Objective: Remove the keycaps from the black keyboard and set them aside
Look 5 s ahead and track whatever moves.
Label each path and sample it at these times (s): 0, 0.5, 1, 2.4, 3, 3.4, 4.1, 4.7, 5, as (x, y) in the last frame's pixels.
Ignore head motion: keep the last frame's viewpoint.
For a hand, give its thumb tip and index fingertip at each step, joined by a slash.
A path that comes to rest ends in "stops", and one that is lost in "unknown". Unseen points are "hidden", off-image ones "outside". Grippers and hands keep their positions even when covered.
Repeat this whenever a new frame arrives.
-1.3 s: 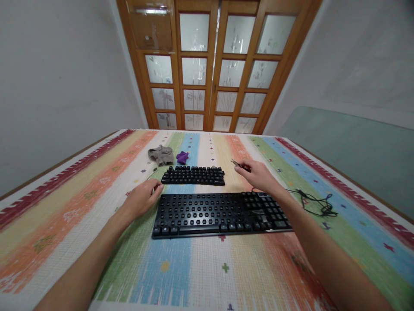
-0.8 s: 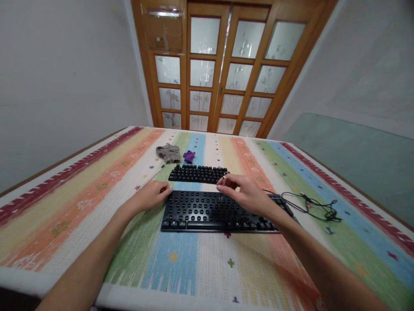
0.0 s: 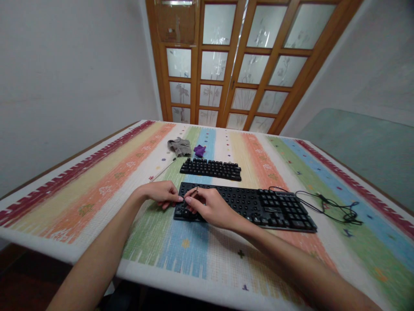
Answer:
metal keycap puller: (193, 192) (179, 191) (190, 177) (200, 187) (204, 189) (202, 193) (205, 185) (198, 198) (197, 197)
small black keycap: (178, 213) (178, 213) (178, 213) (180, 174) stops
left hand: (186, 202)/(170, 207) (175, 205)/(168, 207) (173, 211)/(178, 205) (180, 176)/(177, 175) (177, 177)/(177, 175) (179, 177)/(179, 175) stops
right hand: (186, 199)/(183, 203) (172, 198)/(175, 204) (184, 179)/(185, 188) (195, 192)/(195, 202) (197, 193)/(195, 199) (195, 198)/(192, 204) (197, 190)/(195, 196) (193, 204)/(190, 211) (192, 204)/(189, 210)

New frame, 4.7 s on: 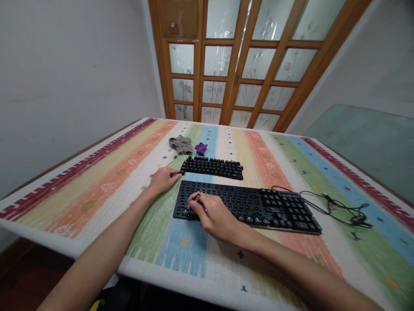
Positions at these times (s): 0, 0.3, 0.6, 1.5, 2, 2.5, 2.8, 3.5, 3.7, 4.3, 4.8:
metal keycap puller: (197, 197) (197, 196) (200, 200) (198, 177) (209, 169) (210, 172) (213, 175) (199, 200) (195, 190) (204, 178) (212, 170)
small black keycap: (185, 213) (185, 213) (185, 213) (187, 209) (194, 191) (194, 193) (192, 179) (190, 175) (190, 177) (191, 175) (189, 174)
small black keycap: (193, 214) (193, 214) (193, 214) (193, 214) (193, 214) (193, 214) (193, 214) (193, 214) (193, 213) (196, 209) (202, 197)
left hand: (181, 175)/(182, 174) (181, 175)/(181, 174) (181, 175)/(181, 174) (179, 175)/(179, 175) (197, 197)/(195, 191) (196, 197)/(193, 194) (192, 183)/(190, 180) (190, 178)/(190, 175) stops
right hand: (192, 203)/(189, 210) (191, 203)/(188, 209) (192, 208)/(188, 211) (191, 181)/(191, 190) (204, 171)/(203, 181) (204, 175)/(203, 184) (206, 180)/(206, 189) (193, 207)/(192, 210) (189, 197)/(191, 202) (198, 182)/(198, 191) (203, 175)/(204, 184)

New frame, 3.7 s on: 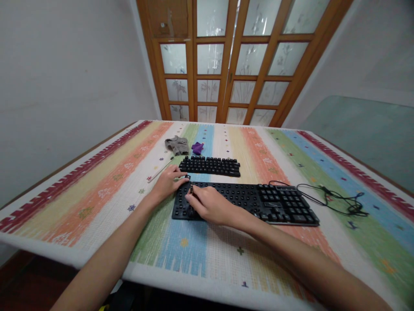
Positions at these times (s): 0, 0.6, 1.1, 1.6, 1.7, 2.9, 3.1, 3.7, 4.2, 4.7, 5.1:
metal keycap puller: (191, 190) (201, 178) (207, 170) (208, 169) (209, 169) (210, 167) (210, 167) (211, 166) (213, 166) (219, 164) (219, 168)
small black keycap: (192, 213) (193, 209) (197, 197) (197, 197) (197, 197) (197, 197) (197, 197) (197, 197) (197, 197) (201, 186) (204, 185)
left hand: (187, 179)/(188, 176) (188, 178)/(188, 175) (187, 178)/(189, 175) (185, 176)/(186, 175) (185, 176)/(185, 174) (178, 176)/(180, 168) (178, 176)/(181, 168) (182, 174)/(182, 167) (200, 196)/(205, 178) (202, 188)/(201, 185) (203, 190)/(206, 185)
right hand: (186, 198)/(189, 203) (194, 182)/(195, 191) (199, 175)/(201, 184) (201, 173)/(202, 183) (201, 173)/(202, 183) (202, 172)/(204, 181) (202, 172)/(204, 181) (204, 171)/(205, 179) (208, 170)/(205, 176) (210, 169)/(208, 175) (212, 172)/(210, 179)

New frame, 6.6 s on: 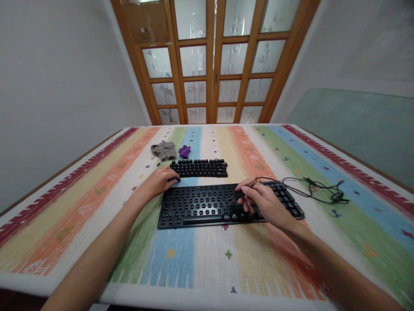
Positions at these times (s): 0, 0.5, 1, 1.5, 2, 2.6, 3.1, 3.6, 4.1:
metal keycap puller: (251, 184) (252, 184) (251, 184) (250, 184) (248, 183) (229, 209) (217, 226) stops
left hand: (176, 180)/(179, 181) (176, 180)/(177, 183) (177, 181)/(181, 179) (177, 181)/(181, 180) (175, 192)/(179, 187) (192, 224)/(191, 221) (192, 221)/(191, 217) stops
right hand: (242, 187)/(237, 192) (243, 188)/(238, 193) (241, 189)/(237, 194) (241, 189)/(237, 194) (243, 188)/(245, 201) (217, 219)/(220, 215) (215, 222)/(217, 216) stops

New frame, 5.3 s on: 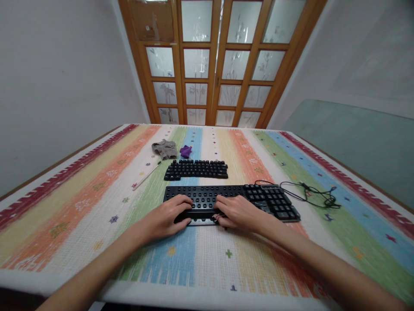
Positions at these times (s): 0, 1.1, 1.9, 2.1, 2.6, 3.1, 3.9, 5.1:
metal keycap puller: (217, 218) (218, 218) (224, 220) (224, 223) (225, 230) (226, 228) (225, 221) (227, 194)
black spacebar keycap: (201, 213) (201, 213) (203, 215) (203, 216) (203, 219) (204, 218) (204, 209) (201, 201)
left hand: (189, 219)/(193, 212) (188, 217)/(190, 212) (187, 219)/(190, 215) (188, 220)/(190, 216) (187, 222)/(190, 218) (187, 221)/(190, 219) (187, 212)/(192, 208) (181, 196)/(181, 209)
right hand: (217, 215)/(219, 211) (217, 215)/(219, 212) (221, 218)/(221, 213) (221, 220)/(222, 214) (222, 220)/(224, 219) (222, 220)/(222, 217) (221, 213)/(221, 210) (219, 198)/(228, 216)

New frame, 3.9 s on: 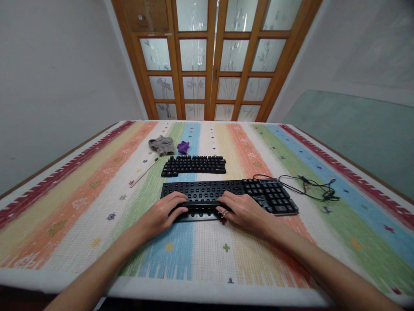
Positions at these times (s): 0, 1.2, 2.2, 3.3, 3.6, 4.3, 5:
metal keycap puller: (223, 216) (223, 189) (229, 188) (209, 175) hidden hidden (236, 172)
black spacebar keycap: (201, 205) (198, 197) (198, 196) (193, 175) stops
left hand: (184, 208)/(189, 204) (176, 192)/(178, 205) (179, 194)/(183, 194) (179, 178)/(182, 179) (181, 177)/(181, 180) (180, 175)/(182, 175) (166, 179)/(165, 175)
right hand: (219, 208)/(218, 205) (216, 194)/(225, 210) (218, 195)/(217, 201) (207, 177)/(205, 175) (204, 177)/(204, 176) (203, 175)/(202, 173) (230, 174)/(229, 184)

